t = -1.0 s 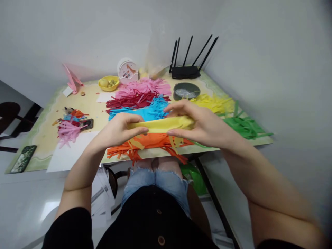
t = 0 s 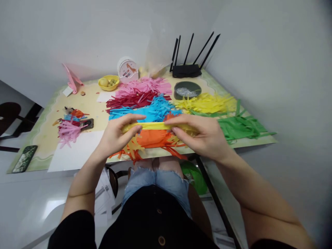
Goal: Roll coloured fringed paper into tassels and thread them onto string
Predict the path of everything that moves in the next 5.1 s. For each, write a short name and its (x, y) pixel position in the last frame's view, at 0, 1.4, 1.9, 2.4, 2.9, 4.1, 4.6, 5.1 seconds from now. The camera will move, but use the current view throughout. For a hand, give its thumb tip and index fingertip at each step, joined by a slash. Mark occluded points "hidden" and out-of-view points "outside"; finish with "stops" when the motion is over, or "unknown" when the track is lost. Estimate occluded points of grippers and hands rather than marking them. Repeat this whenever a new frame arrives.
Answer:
yellow fringed paper sheet: (154, 127) (155, 132) (153, 126) (151, 125) (153, 124) (126, 111) (133, 129) (135, 130)
left hand: (143, 127)/(146, 119) (150, 132)/(148, 138) (148, 128)/(153, 126) (142, 126)/(148, 129) (146, 122)/(149, 124) (112, 99)/(116, 103) (129, 112)/(127, 114) (133, 114)/(130, 117)
right hand: (173, 129)/(163, 126) (173, 134)/(162, 139) (159, 127)/(152, 126) (164, 125)/(154, 127) (162, 129)/(152, 126) (178, 81)/(178, 83) unknown

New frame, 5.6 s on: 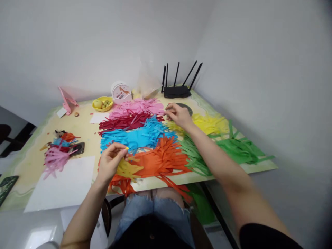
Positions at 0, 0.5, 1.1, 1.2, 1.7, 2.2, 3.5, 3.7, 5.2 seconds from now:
yellow fringed paper sheet: (126, 167) (131, 185) (121, 209) (122, 210) (123, 205) (123, 213) (130, 208) (129, 204) hidden
left hand: (128, 150)/(126, 151) (132, 163)/(131, 162) (125, 176)/(129, 172) (125, 175)/(129, 171) (129, 175)/(130, 172) (128, 175)/(128, 176) (129, 168)/(128, 174) (129, 168)/(128, 174) unknown
right hand: (165, 112)/(166, 111) (140, 161)/(141, 157) (128, 179)/(128, 175) (128, 178)/(126, 176) (132, 177)/(129, 177) (130, 180)/(125, 175) (132, 172)/(124, 170) (134, 170)/(126, 169) outside

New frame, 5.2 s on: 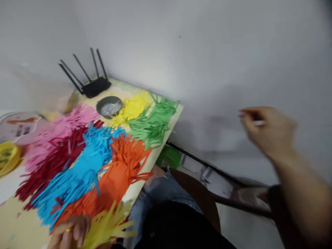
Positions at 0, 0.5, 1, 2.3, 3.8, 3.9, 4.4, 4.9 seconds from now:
yellow fringed paper sheet: hidden (104, 232) outside (102, 223) (108, 245) outside outside outside
right hand: (240, 120)/(233, 117) (185, 115)/(180, 114) (101, 117)/(102, 114) outside/(93, 248) outside outside (124, 221)/(120, 210) (169, 122)/(162, 120)

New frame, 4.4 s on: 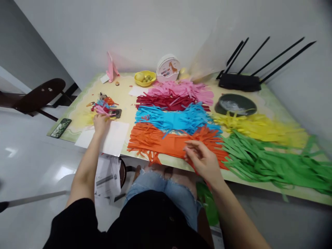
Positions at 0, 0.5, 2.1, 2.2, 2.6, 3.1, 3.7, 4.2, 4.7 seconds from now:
yellow fringed paper sheet: (89, 119) (98, 117) stops
green fringed paper sheet: hidden hidden (318, 125) (291, 110) (283, 52) (212, 135) (207, 125) (217, 129) (213, 129)
left hand: (109, 119)/(108, 118) (247, 141)/(247, 141) (299, 108)/(298, 110) (280, 89)/(280, 92) (268, 52)/(246, 54) (203, 128)/(199, 124) (191, 117)/(190, 118) (183, 127)/(190, 128) (199, 126)/(184, 128)
right hand: (189, 151)/(187, 146) (318, 175)/(303, 163) (325, 173)/(312, 160) (323, 172)/(310, 162) outside (221, 126)/(217, 128) (227, 119)/(218, 112) (250, 134)/(237, 138) (232, 130)/(226, 108)

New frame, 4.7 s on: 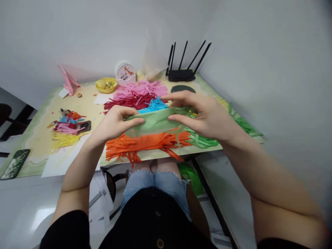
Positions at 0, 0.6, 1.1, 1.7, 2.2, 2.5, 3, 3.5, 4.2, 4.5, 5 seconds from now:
green fringed paper sheet: (157, 122) (157, 119) (156, 122) (159, 126) (157, 126) (157, 125) (158, 125) (156, 126) (157, 126) (154, 130) (156, 137)
left hand: (147, 122)/(140, 126) (145, 122)/(138, 126) (144, 126)/(144, 123) (139, 126)/(144, 123) (145, 131)/(140, 131) (144, 129)/(141, 121) (142, 127)/(147, 123) (145, 129)/(144, 126) (144, 129)/(146, 126) (142, 133)/(143, 134) (154, 139)/(156, 142)
right hand: (167, 118)/(159, 103) (167, 120)/(174, 118) (167, 123)/(163, 113) (174, 125)/(170, 122) (170, 129)/(172, 132) (169, 127)/(164, 119) (173, 125)/(169, 123) (169, 127)/(166, 127) (170, 127)/(165, 124) (169, 134)/(164, 134) (169, 140)/(160, 145)

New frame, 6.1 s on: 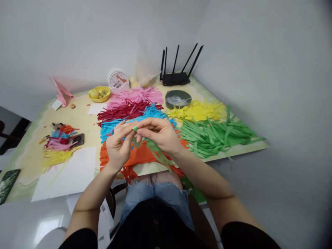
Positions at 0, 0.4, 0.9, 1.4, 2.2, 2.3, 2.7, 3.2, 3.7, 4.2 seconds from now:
green fringed paper sheet: (148, 143) (123, 131) (125, 149) (122, 152) (128, 162) (128, 167) (123, 171) (124, 173) (129, 171) (127, 175)
left hand: (134, 132)/(139, 127) (106, 117)/(109, 121) (120, 132)/(120, 138) (120, 135)/(118, 137) (131, 145)/(133, 146) (130, 148)/(132, 149) (130, 152)/(129, 153) (129, 155)/(130, 155) (134, 156)/(130, 153) (134, 159)/(131, 154)
right hand: (137, 131)/(135, 130) (155, 98)/(152, 99) unknown

